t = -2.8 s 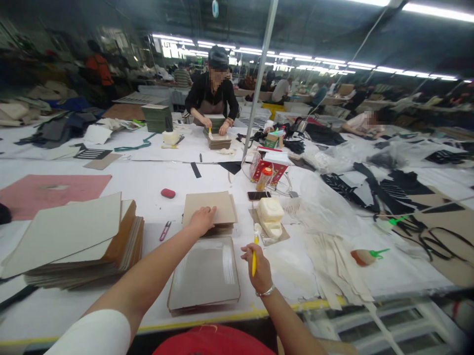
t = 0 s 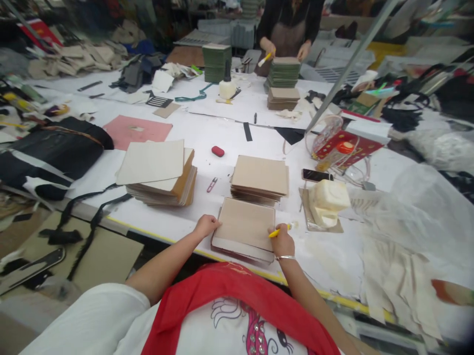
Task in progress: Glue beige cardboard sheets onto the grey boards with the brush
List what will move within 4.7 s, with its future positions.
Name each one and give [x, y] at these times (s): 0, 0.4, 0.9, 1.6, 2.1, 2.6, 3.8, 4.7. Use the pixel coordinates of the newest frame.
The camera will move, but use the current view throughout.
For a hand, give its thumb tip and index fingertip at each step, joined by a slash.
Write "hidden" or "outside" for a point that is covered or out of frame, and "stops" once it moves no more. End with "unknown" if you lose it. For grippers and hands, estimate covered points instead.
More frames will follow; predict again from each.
yellow glue brush: [278, 232] [287, 228] [262, 210] [313, 261] [317, 264] [315, 259] [315, 252] [293, 243]
left hand: [222, 223]/[218, 227] [225, 225]/[230, 221] [230, 231]/[235, 226] [233, 238]/[235, 229] [235, 237]/[237, 227] [269, 255]/[269, 246] [288, 264]/[291, 257] [255, 219]/[252, 220]
right hand: [271, 230]/[277, 229] [278, 221]/[283, 217] [259, 208]/[258, 209] [315, 262]/[312, 256] [313, 260]/[313, 256] [313, 258]/[312, 253] [315, 252]/[314, 247] [283, 245]/[286, 240]

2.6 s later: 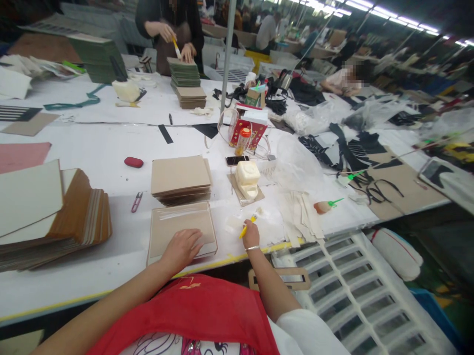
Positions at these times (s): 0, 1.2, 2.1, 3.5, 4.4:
yellow glue brush: [248, 226] [247, 221] [219, 223] [206, 204] [238, 207]
white fabric strip: hidden hidden [191, 224] [178, 209] [169, 209]
left hand: [202, 245]/[202, 236] [220, 243]/[222, 235] [178, 217]/[178, 220] [159, 213]/[155, 222] [124, 223]/[119, 213]
right hand: [246, 226]/[245, 223] [247, 221]/[246, 217] [211, 229]/[213, 223] [200, 205]/[204, 202] [230, 204]/[234, 200]

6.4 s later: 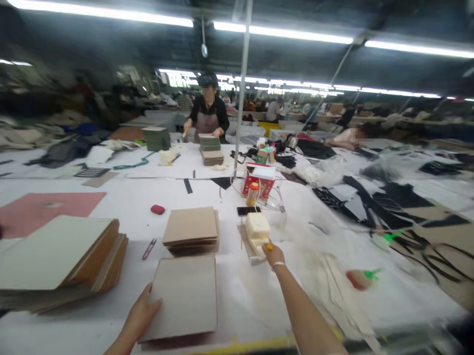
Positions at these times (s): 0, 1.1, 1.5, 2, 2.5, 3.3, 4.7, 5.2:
yellow glue brush: [267, 246] [220, 219] [177, 207] [216, 200] [217, 214] [219, 239] [198, 230] [216, 274]
beige cardboard sheet: [190, 224] [190, 224] [190, 224] [190, 224] [190, 224] [190, 221] [156, 213] [178, 271]
grey board: [184, 295] [140, 318] stops
left hand: [156, 296]/[151, 282] [191, 248]/[194, 235] [187, 245]/[193, 235] [189, 242]/[194, 232] unknown
right hand: [267, 249]/[269, 246] [205, 215]/[205, 218] [170, 207]/[172, 210] [211, 199]/[210, 205] unknown

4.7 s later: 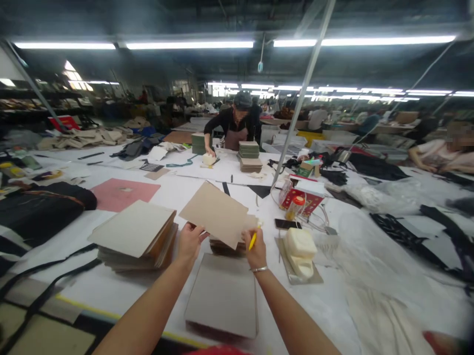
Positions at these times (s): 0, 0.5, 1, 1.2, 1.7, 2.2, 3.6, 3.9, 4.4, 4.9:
yellow glue brush: [254, 238] [268, 287] [257, 294] [256, 293] [255, 293] [255, 289] [226, 281] [226, 281] [234, 276] [222, 257]
beige cardboard sheet: [215, 213] [228, 271] [223, 282] [222, 282] [222, 283] [225, 283] [222, 288] stops
left hand: [206, 224]/[201, 220] [196, 273]/[197, 277] [194, 284]/[190, 293] [194, 284]/[190, 292] [196, 284]/[190, 294] [196, 284]/[190, 291] [210, 254]/[210, 251] [213, 250]/[213, 243] [177, 285]/[181, 282] [210, 306]/[213, 291]
right hand: [246, 233]/[250, 231] [259, 283]/[262, 282] [250, 289]/[253, 288] [250, 289]/[252, 287] [251, 290]/[252, 288] [250, 291]/[250, 286] [219, 285]/[220, 277] [220, 286]/[220, 278] [227, 279]/[227, 269] [220, 251]/[217, 255]

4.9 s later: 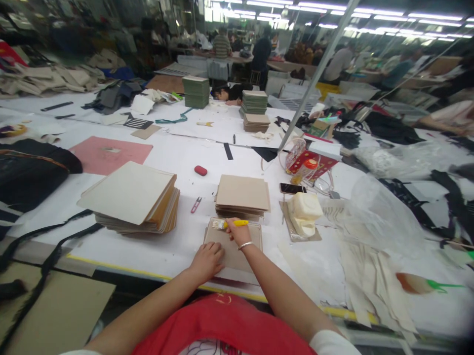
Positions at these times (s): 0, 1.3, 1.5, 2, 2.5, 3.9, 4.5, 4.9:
yellow glue brush: [233, 224] [308, 263] [308, 259] [282, 252] [263, 233] [263, 232] [256, 233] [255, 244]
white fabric strip: hidden [295, 252] [290, 247] [249, 243] [234, 229] [235, 228] [238, 229] [237, 232]
left hand: [223, 267]/[224, 254] [251, 259]/[252, 248] [283, 257]/[282, 238] [235, 238]/[229, 236] [215, 224]/[212, 230] [216, 222]/[213, 229] [224, 236]/[227, 226] [226, 240]/[226, 229]
right hand: [230, 218]/[227, 222] [300, 259]/[301, 255] [296, 257]/[297, 252] [272, 253]/[276, 247] [256, 230]/[259, 228] [257, 230]/[259, 227] [255, 236]/[254, 231] [256, 246]/[250, 242]

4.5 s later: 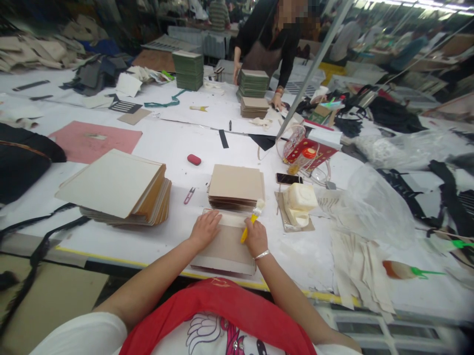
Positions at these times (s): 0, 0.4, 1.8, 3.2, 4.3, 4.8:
yellow glue brush: [250, 225] [248, 236] [236, 235] [252, 183] [271, 212] [222, 175]
grey board: [111, 181] [111, 181] hidden [233, 248] stops
right hand: [248, 228]/[247, 223] [248, 238]/[243, 234] [229, 240]/[225, 231] [256, 178]/[248, 182] [268, 210]/[263, 205] [219, 176]/[221, 176]

